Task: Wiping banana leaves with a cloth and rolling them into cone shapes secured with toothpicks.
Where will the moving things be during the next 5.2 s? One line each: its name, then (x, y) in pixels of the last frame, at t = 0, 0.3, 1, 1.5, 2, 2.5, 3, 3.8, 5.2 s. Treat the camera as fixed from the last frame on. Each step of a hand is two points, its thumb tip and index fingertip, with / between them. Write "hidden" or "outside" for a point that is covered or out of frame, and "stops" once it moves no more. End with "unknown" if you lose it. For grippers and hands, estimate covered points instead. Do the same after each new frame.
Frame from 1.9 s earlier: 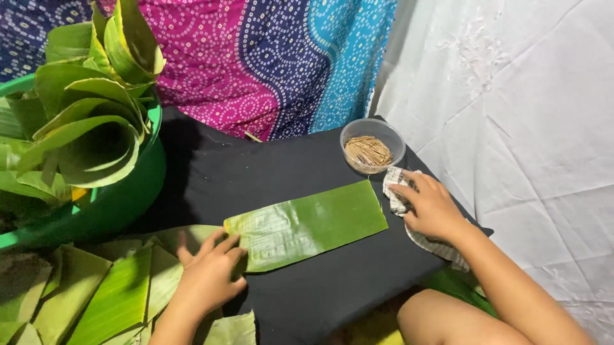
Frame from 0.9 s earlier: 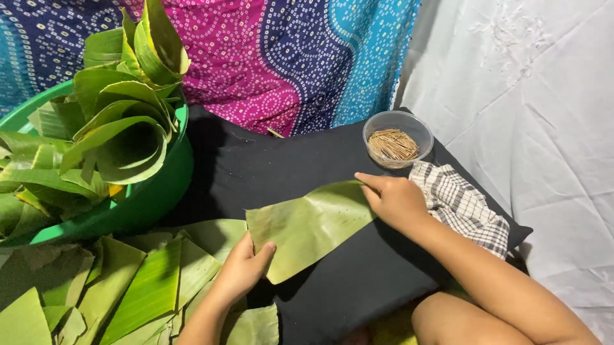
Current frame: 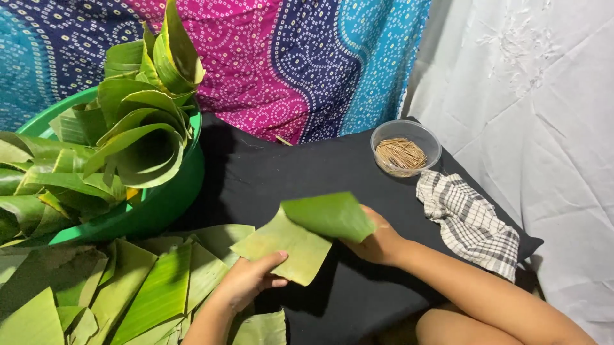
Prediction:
rectangular green banana leaf with a yellow edge: (307, 228) (299, 226) (317, 247) (341, 229) (349, 208) (337, 213) (361, 250) (305, 200) (334, 185)
left hand: (281, 255)/(289, 262) (278, 250)/(288, 214) (293, 273)/(312, 263) (311, 204)/(351, 227) (317, 244)/(322, 213) (317, 242)/(305, 196) (330, 243)/(320, 210) (293, 216)/(289, 202) (282, 216)/(290, 207)
right hand: (341, 233)/(334, 223) (339, 255)/(332, 255) (344, 259)/(334, 260) (361, 236)/(354, 219) (374, 205)/(360, 209) (361, 224)/(348, 207) (354, 213)/(341, 215) (348, 244)/(344, 240) (392, 187)/(389, 173)

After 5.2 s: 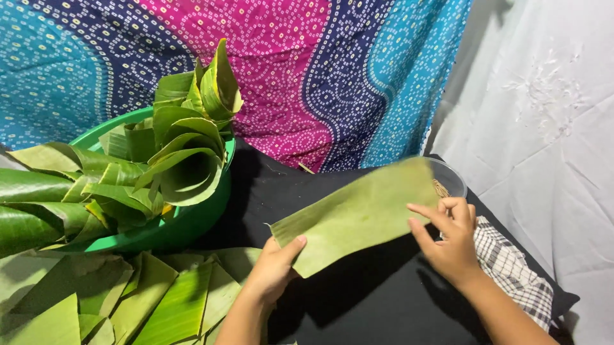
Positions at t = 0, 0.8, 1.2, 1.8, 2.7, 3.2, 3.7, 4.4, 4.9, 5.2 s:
rectangular green banana leaf with a yellow edge: (355, 215) (346, 228) (358, 240) (353, 237) (367, 260) (367, 262) (358, 257) (373, 253) stops
left hand: (301, 242)/(309, 233) (285, 240)/(294, 234) (305, 250)/(316, 245) (289, 240)/(298, 227) (332, 279)/(342, 237) (341, 304)/(335, 294) (348, 264)/(358, 281) (359, 287)/(352, 239) (350, 270)/(357, 251) (354, 268)/(359, 248)
right hand: (413, 222)/(410, 208) (436, 215)/(417, 214) (381, 260)/(382, 256) (383, 255)/(375, 238) (374, 290)/(365, 282) (381, 286)/(385, 288) (374, 275)/(367, 260) (389, 242)/(382, 253) (385, 253)/(373, 256) (377, 264)/(373, 256)

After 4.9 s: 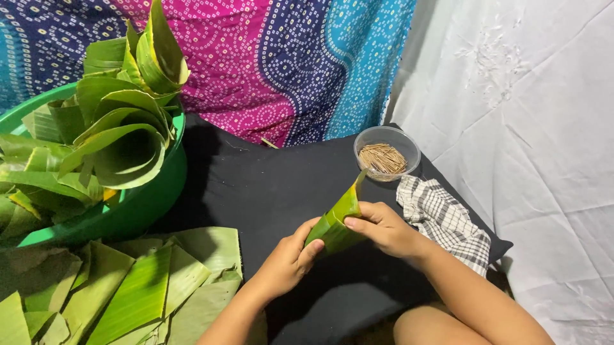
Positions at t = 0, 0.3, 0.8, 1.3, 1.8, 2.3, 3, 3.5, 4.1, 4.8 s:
rectangular green banana leaf with a yellow edge: (338, 222) (338, 221) (331, 231) (334, 228) (339, 221) (335, 216) (316, 196) (333, 204) (331, 148) (339, 162)
left hand: (319, 243)/(326, 223) (323, 241)/(327, 220) (332, 264)/(326, 225) (321, 236)/(329, 222) (326, 248)/(320, 208) (320, 240)/(328, 246) (296, 217)/(319, 213) (319, 236)/(317, 213) (321, 158)/(335, 159) (337, 172)/(346, 170)
right hand: (352, 223)/(341, 227) (345, 235)/(341, 227) (338, 238)/(332, 234) (351, 212)/(337, 226) (347, 213)/(341, 227) (341, 236)/(332, 217) (386, 180)/(384, 173) (356, 215)/(350, 196) (393, 157)/(390, 151) (373, 173)/(374, 174)

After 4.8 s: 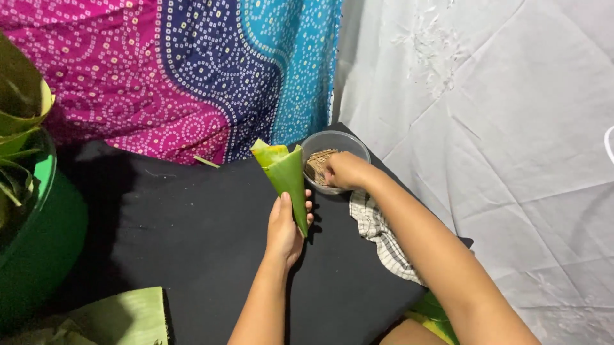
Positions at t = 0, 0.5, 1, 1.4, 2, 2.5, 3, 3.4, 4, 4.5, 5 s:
thin wooden toothpick: hidden (309, 167) (302, 188) (303, 185) (312, 182) hidden hidden hidden hidden hidden hidden
thin wooden toothpick: hidden hidden hidden hidden hidden hidden hidden hidden (332, 151) (332, 148) (304, 177)
right hand: (329, 183)/(330, 183) (317, 169)/(313, 166) (304, 188)/(306, 174) (308, 183)/(307, 181) (321, 179)/(319, 180) (337, 177)/(333, 174) (328, 183)/(333, 178) (330, 168)/(326, 160) (329, 164)/(328, 154) (329, 158)/(333, 138) (318, 171)/(307, 174)

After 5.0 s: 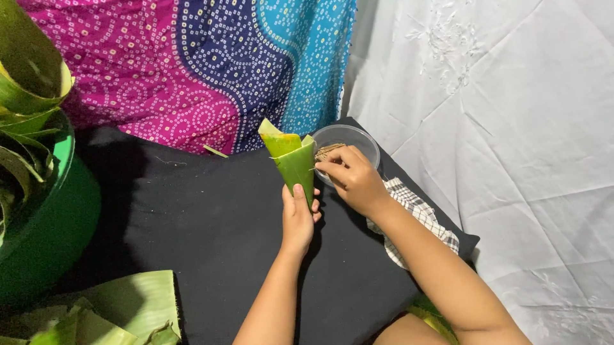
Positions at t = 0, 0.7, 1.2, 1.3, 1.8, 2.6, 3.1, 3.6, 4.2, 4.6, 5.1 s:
rectangular green banana leaf with a yellow edge: (293, 161) (304, 160) (312, 161) (313, 161) (308, 160) (311, 161) (312, 161) (316, 166) stops
thin wooden toothpick: (314, 169) (316, 174) (321, 177) (319, 178) (320, 177) (319, 180) (320, 185) (324, 181) stops
left hand: (293, 184)/(302, 176) (304, 189)/(303, 174) (306, 191)/(312, 175) (308, 191)/(314, 175) (303, 189)/(310, 173) (305, 190)/(315, 177) (305, 189)/(316, 177) (306, 189)/(317, 177) (312, 194)/(321, 177) stops
right hand: (327, 163)/(317, 166) (326, 163)/(320, 168) (328, 171)/(324, 173) (326, 175)/(322, 175) (328, 174)/(324, 177) (328, 175)/(324, 177) (323, 184)/(323, 181) (330, 179)/(325, 178) (331, 180)/(331, 177) (330, 185)/(330, 180) (333, 178)/(330, 174)

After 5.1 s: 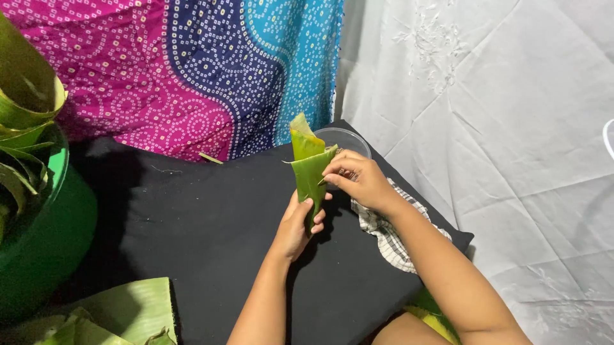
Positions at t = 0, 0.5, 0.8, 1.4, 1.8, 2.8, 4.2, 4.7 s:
rectangular green banana leaf with a yellow edge: (311, 170) (308, 169) (316, 175) (314, 157) (310, 183) hidden outside outside
thin wooden toothpick: (321, 182) (314, 184) (302, 193) hidden hidden hidden hidden hidden
left hand: (309, 200)/(314, 179) (318, 201)/(313, 188) (298, 204)/(324, 198) (288, 182)/(315, 205) (295, 189)/(313, 219) unknown
right hand: (327, 179)/(323, 175) (326, 180)/(337, 141) (321, 199)/(325, 158) (328, 185)/(339, 136) (317, 208)/(317, 170) outside outside (106, 286)/(97, 246)

